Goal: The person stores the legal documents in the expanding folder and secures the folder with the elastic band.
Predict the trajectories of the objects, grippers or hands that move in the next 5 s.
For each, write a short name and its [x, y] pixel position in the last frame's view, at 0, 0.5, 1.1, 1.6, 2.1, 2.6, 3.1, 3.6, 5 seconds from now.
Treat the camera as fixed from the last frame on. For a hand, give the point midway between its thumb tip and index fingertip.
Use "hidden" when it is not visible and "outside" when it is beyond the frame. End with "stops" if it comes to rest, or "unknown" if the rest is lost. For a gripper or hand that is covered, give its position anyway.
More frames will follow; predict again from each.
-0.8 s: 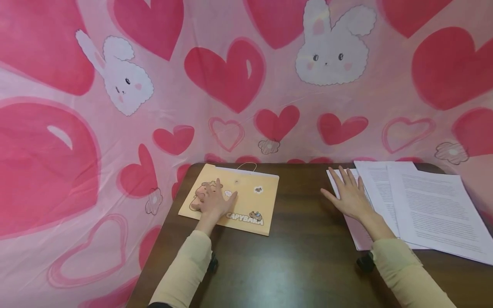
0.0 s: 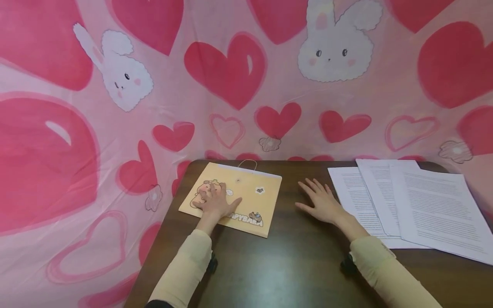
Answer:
yellow capybara expanding folder: [232, 198] [235, 200] [242, 206] [247, 209] [250, 210] [253, 210] [257, 214] [261, 216] [266, 216]
left hand: [231, 192] [235, 194] [242, 197] [246, 199] unknown
right hand: [299, 194] [284, 195] [280, 211] [283, 222] [287, 227] [288, 236] [289, 247] [292, 256] [300, 253]

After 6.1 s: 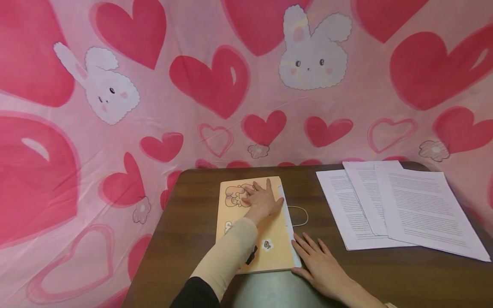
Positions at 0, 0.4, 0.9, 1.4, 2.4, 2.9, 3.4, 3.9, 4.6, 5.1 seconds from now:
left hand: [277, 189] [276, 189] [276, 188] [277, 183] [261, 173] [255, 170] [248, 166] [242, 165] [237, 165] [234, 165]

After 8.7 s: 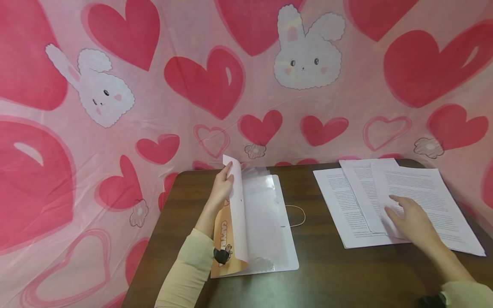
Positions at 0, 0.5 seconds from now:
right hand: [393, 204] [427, 206]

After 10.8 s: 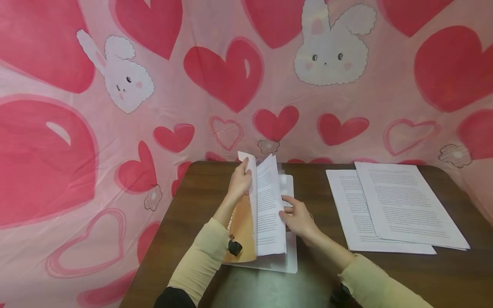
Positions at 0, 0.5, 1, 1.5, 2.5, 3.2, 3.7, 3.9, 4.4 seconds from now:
right hand: [279, 207] [274, 210] [271, 212] [269, 213] [312, 199] [348, 198] [368, 196] [377, 195] [399, 195]

